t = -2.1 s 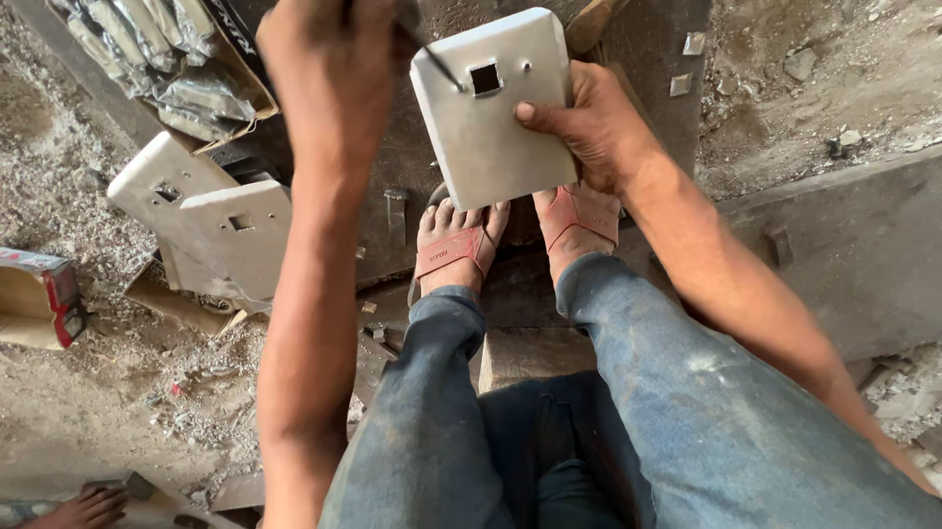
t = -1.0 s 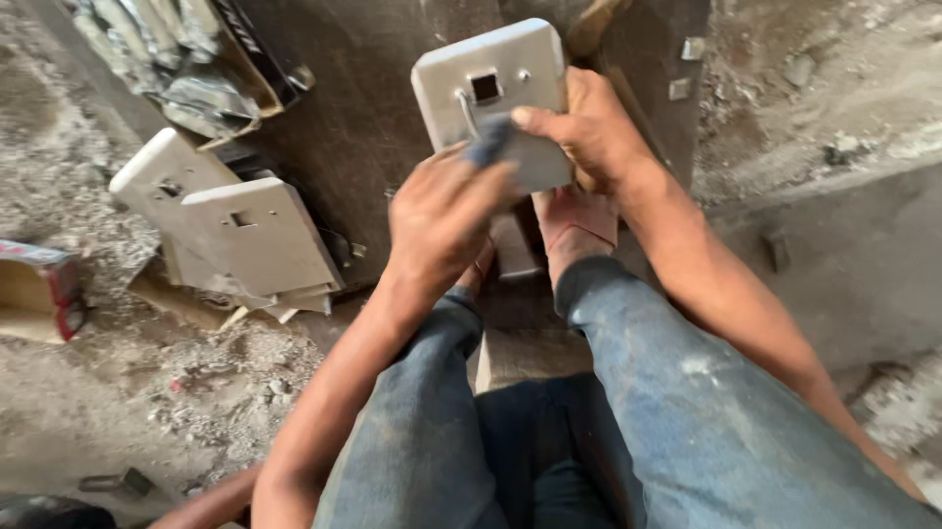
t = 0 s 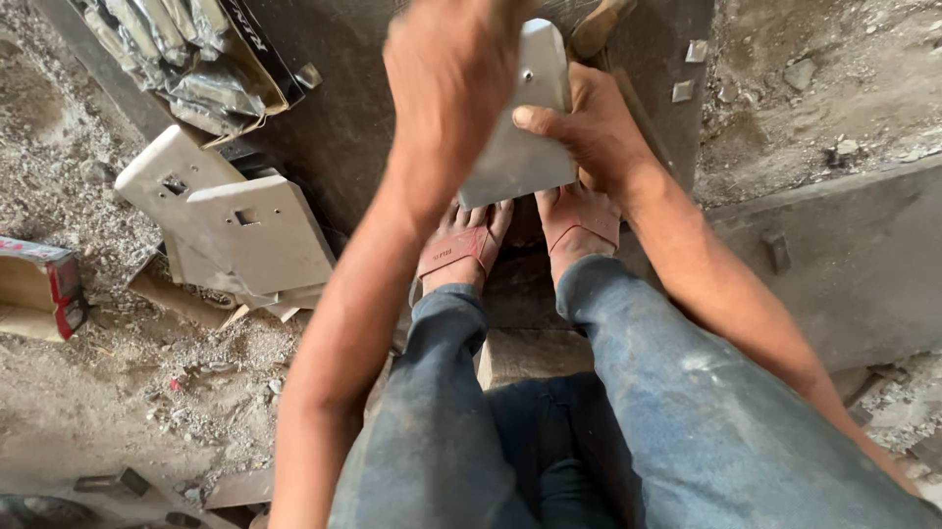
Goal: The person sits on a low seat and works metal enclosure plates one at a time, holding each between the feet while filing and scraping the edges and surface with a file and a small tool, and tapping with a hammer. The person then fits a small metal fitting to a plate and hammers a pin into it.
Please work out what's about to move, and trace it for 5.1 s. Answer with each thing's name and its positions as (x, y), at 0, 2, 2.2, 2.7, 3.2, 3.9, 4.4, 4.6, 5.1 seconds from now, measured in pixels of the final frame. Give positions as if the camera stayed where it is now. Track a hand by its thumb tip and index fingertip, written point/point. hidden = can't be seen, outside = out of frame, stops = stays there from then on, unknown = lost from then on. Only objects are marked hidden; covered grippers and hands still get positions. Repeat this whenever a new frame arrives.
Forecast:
metal plate with square hole: (508, 118) (500, 134) (484, 124) (491, 129) (476, 128) (476, 124) (484, 130) (483, 131) (461, 70)
thin metal rod tool: hidden hidden (551, 90) (552, 95) (553, 101) (559, 93) (320, 126) (361, 149) (361, 149)
left hand: (506, 2)/outside (517, 43)/(518, 30) (507, 159)/(514, 137) (530, 59)/(536, 28) (474, 188)/(486, 177) (529, 174)/(542, 151) (340, 144)/(317, 169) (403, 163)/(384, 152) (445, 85)/(430, 74)
right hand: (522, 117)/(517, 83) (504, 130)/(502, 107) (509, 130)/(501, 104) (509, 132)/(503, 111) (497, 131)/(502, 118) (504, 122)/(516, 109) (503, 131)/(505, 108) (500, 131)/(498, 100) (598, 109)/(631, 79)

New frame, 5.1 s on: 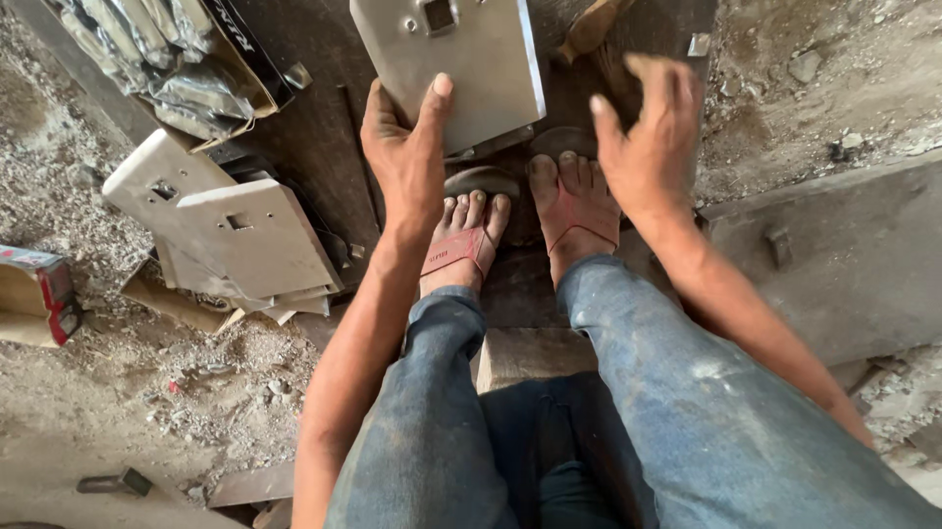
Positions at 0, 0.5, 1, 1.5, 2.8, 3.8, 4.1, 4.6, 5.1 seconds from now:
metal plate with square hole: (456, 62) (453, 49) (461, 58) (460, 57) (487, 56) (486, 58) (490, 46) (488, 48) (499, 55)
wooden-handled hammer: (612, 71) (605, 71) (591, 83) (555, 43) (538, 45) (540, 43) (587, 50) (579, 55) (562, 51)
left hand: (440, 78)/(424, 67) (436, 68)/(430, 59) (445, 73)/(434, 63) (446, 73)/(434, 64) (474, 70)/(458, 68) (476, 64)/(453, 76) (474, 46)/(448, 60) (472, 40)/(446, 52) (486, 57)/(460, 64)
right hand: (598, 101)/(632, 69) (629, 140)/(631, 129) (601, 121)/(599, 71) (579, 90)/(587, 48) (566, 87)/(576, 47) (564, 79)/(571, 40) (597, 88)/(597, 46) (578, 83)/(588, 46) (583, 98)/(589, 59)

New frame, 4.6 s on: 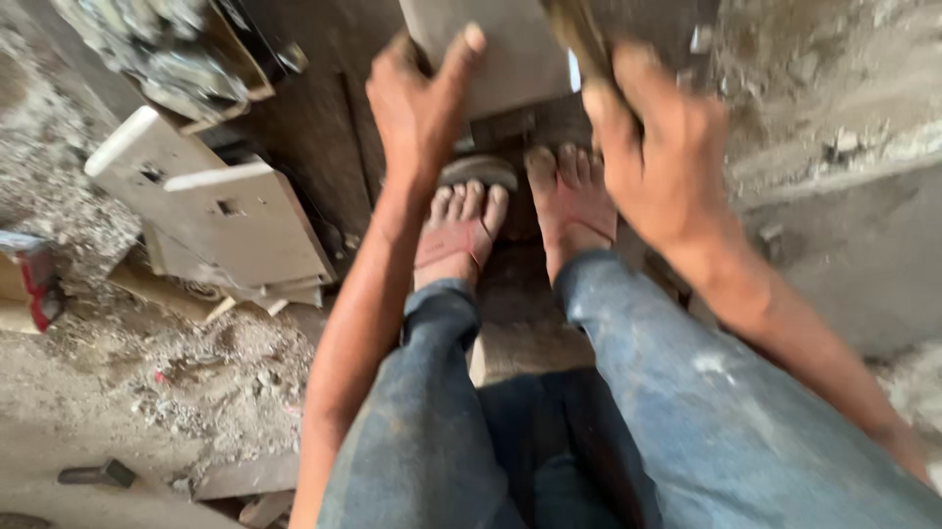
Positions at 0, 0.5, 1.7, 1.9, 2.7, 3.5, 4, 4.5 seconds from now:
metal plate with square hole: (489, 37) (499, 43) (513, 33) (507, 42) (486, 51) (459, 67) stops
wooden-handled hammer: (584, 41) (566, 39) (543, 40) (594, 64) (579, 52) (557, 66) (569, 65) (565, 66)
left hand: (473, 27)/(445, 40) (487, 45)/(460, 52) (500, 41)/(451, 60) (500, 41)/(451, 66) (482, 39)/(442, 38) (472, 141)/(485, 104) (476, 137)/(489, 101) (447, 68)/(408, 46)
right hand: (581, 72)/(591, 35) (585, 89)/(591, 49) (563, 74)/(581, 37) (578, 80)/(579, 27) (595, 108)/(606, 79) (579, 114)/(586, 71) (589, 107)/(602, 72) (587, 120)/(597, 83)

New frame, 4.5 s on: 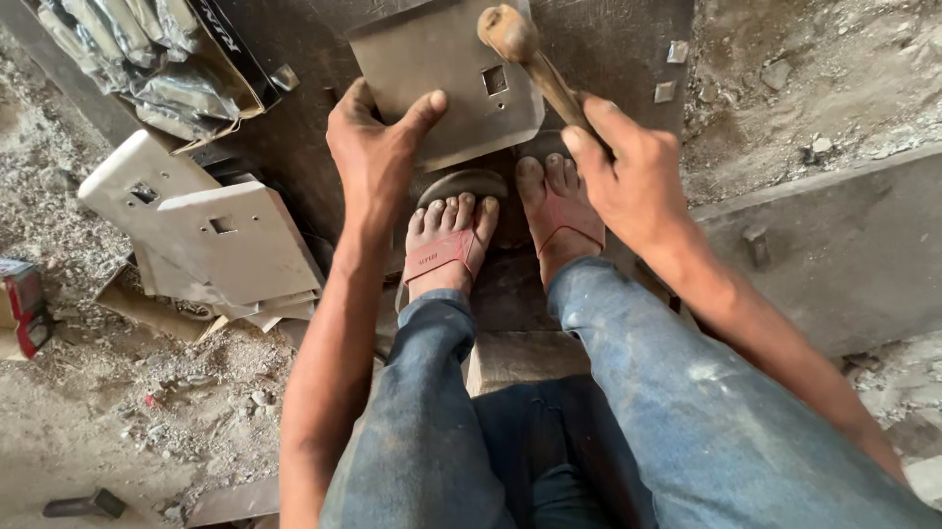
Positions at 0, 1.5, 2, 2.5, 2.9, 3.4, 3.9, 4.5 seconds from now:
metal plate with square hole: (447, 81) (328, 135) stops
wooden-handled hammer: (551, 85) (632, 129) stops
left hand: (436, 88)/(398, 68) (367, 208)/(365, 170) (350, 302)/(335, 285) (223, 310)/(195, 308) (165, 266)/(148, 258) (304, 164)/(262, 148) (202, 67)/(201, 61) (461, 167)/(460, 155)
right hand: (573, 136)/(582, 101) (622, 175)/(633, 140) (610, 268)/(616, 256) (627, 210)/(630, 198) (662, 195)/(659, 182) (449, 145)/(439, 126) (466, 165)/(457, 149) (514, 136)/(457, 143)

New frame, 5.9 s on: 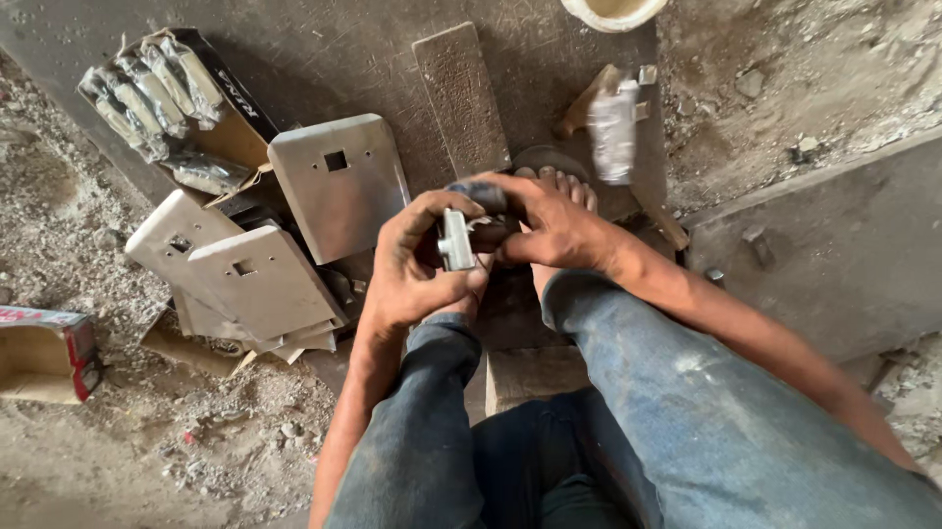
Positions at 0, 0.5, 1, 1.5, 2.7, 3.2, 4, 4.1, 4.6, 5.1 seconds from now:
small metal lock fitting: (459, 240) (441, 233) (452, 236) (454, 232) (487, 265) (489, 259) (474, 234) (481, 245) (488, 225) (470, 216)
small silver keys on wire: hidden (479, 220) (496, 207) (487, 208) (477, 216) (471, 220) (475, 221) (485, 222) (505, 216) (493, 214)
left hand: (477, 273)/(471, 212) (461, 241)/(449, 195) (489, 246)/(465, 201) (474, 223)/(472, 205) (462, 218)/(460, 215) (464, 223)/(451, 215) (455, 206)/(454, 203) (480, 224)/(476, 216) (508, 238)/(500, 215) (490, 220)/(478, 214)
right hand: (493, 251)/(452, 188) (486, 228)/(481, 231) (494, 212)/(485, 212) (493, 209)/(482, 207) (475, 231)/(467, 221) (481, 228)/(478, 235) (488, 223)/(481, 227) (493, 217)/(484, 221) (507, 203)/(512, 225) (515, 220)/(503, 230)

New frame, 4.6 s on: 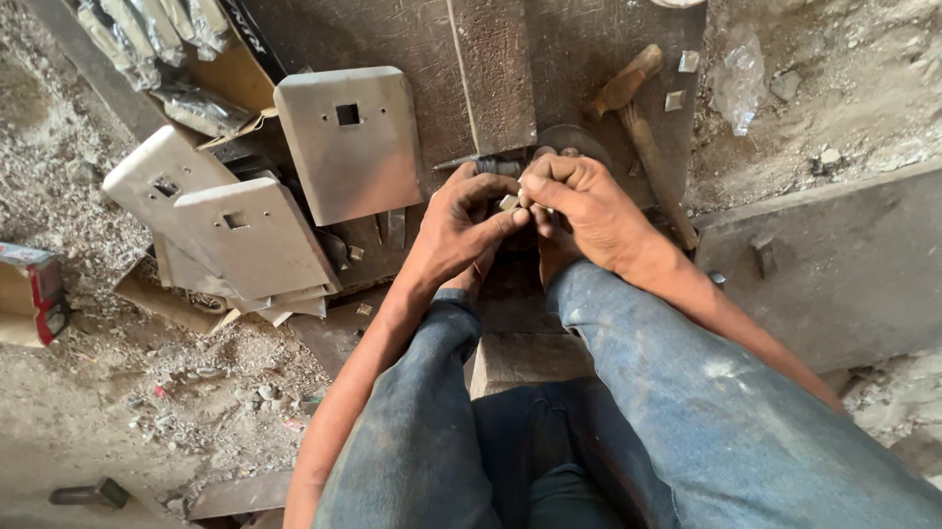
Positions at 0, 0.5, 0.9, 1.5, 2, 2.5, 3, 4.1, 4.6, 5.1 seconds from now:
small metal lock fitting: (500, 203) (486, 191) (493, 179) (474, 194) (496, 184) (507, 184) (487, 192) (489, 195) (477, 187) (480, 189)
small silver keys on wire: (523, 195) (511, 191) (510, 194) (549, 188) (559, 173) (543, 176) (533, 167) (519, 224) (511, 215) (503, 214)
left hand: (521, 219)/(515, 194) (507, 198)/(494, 190) (504, 182)/(495, 170) (485, 186)/(482, 186) (500, 165)/(488, 160) (520, 156)/(511, 151) (466, 141)/(463, 146) (489, 174)/(485, 178) (462, 161)/(460, 166) (463, 164)/(460, 167)
right hand: (527, 182)/(529, 205) (534, 200)/(520, 210) (530, 213)/(530, 221) (546, 192)/(529, 169) (536, 190)/(548, 164) (527, 191)/(542, 162) (544, 170)/(552, 163) (505, 237)/(503, 209) (500, 238)/(495, 199) (516, 203)/(506, 198)

